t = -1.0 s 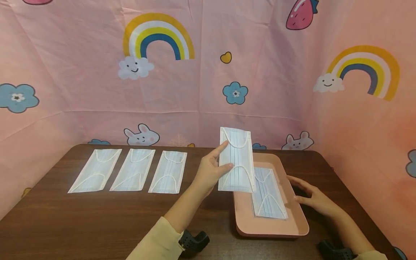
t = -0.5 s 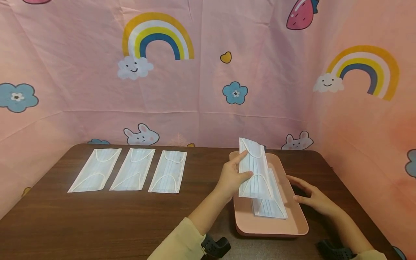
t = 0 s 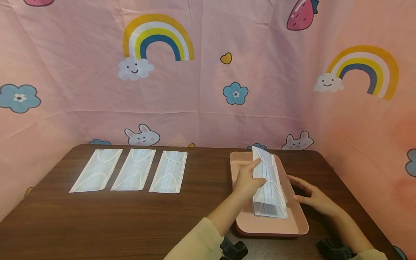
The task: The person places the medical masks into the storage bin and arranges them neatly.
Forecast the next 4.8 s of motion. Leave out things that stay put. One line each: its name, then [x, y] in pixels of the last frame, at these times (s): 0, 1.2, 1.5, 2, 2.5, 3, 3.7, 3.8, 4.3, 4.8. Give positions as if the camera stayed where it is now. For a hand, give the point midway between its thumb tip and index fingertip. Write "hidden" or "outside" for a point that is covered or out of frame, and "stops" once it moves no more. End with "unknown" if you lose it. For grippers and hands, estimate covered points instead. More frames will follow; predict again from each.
light blue medical mask: [267, 178] [267, 188] stops
left hand: [256, 169] [255, 179] [255, 184] [255, 184] [255, 182] [254, 171] [233, 163] [228, 163] [198, 163] [169, 159]

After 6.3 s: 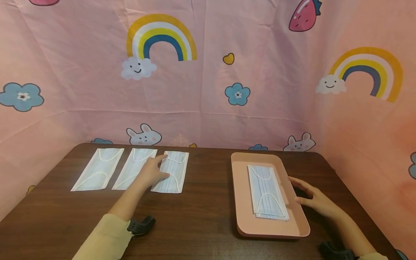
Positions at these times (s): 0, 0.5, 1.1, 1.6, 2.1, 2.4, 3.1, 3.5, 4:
light blue medical mask: [171, 172] [170, 170] [169, 168] [170, 170] [173, 166] [180, 160] [208, 156] [229, 158] [249, 168]
left hand: [162, 165] [162, 166] [161, 166] [161, 166] [165, 160] [170, 155] [197, 151] [218, 155] [237, 164]

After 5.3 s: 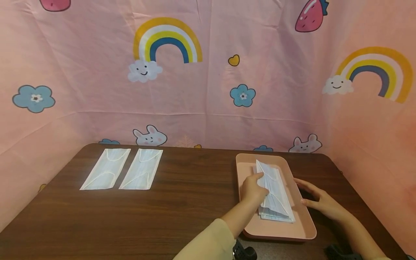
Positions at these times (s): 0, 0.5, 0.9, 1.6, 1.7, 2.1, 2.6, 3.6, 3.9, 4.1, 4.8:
left hand: [259, 182] [259, 185] [258, 188] [261, 178] [259, 177] [235, 172] [200, 166] [141, 152] [131, 154] [130, 156] [130, 160]

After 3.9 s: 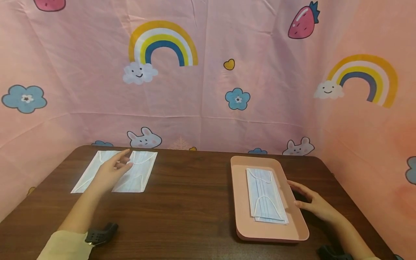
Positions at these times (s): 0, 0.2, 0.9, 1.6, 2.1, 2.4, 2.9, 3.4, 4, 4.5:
light blue medical mask: [135, 172] [135, 172] [135, 172] [136, 171] [135, 169] [140, 158] [147, 149] [165, 148] [191, 150] [224, 159]
left hand: [125, 155] [124, 158] [124, 162] [126, 163] [125, 160] [127, 151] [132, 144] [153, 143] [180, 144] [212, 152]

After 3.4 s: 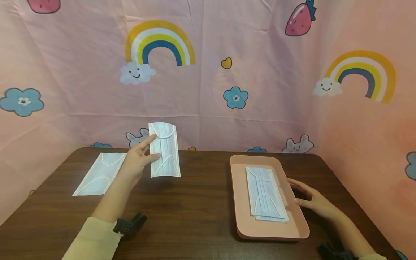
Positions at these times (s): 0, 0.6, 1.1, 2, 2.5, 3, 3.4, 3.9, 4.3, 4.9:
light blue medical mask: [164, 149] [191, 151] [224, 159] [260, 178] [265, 183] [267, 188] stops
left hand: [152, 144] [179, 145] [211, 152] [249, 170] [256, 175] [254, 181] [254, 185] [254, 186] [255, 180] [246, 172]

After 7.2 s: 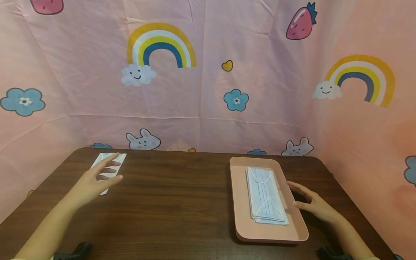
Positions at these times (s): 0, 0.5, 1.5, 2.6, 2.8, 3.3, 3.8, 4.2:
light blue medical mask: [104, 172] [104, 172] [104, 172] [102, 176] [101, 176] [101, 176] [102, 176] [109, 165]
left hand: [115, 165] [91, 165] [84, 167] [92, 170] [91, 171] [91, 171] [91, 169] [98, 158]

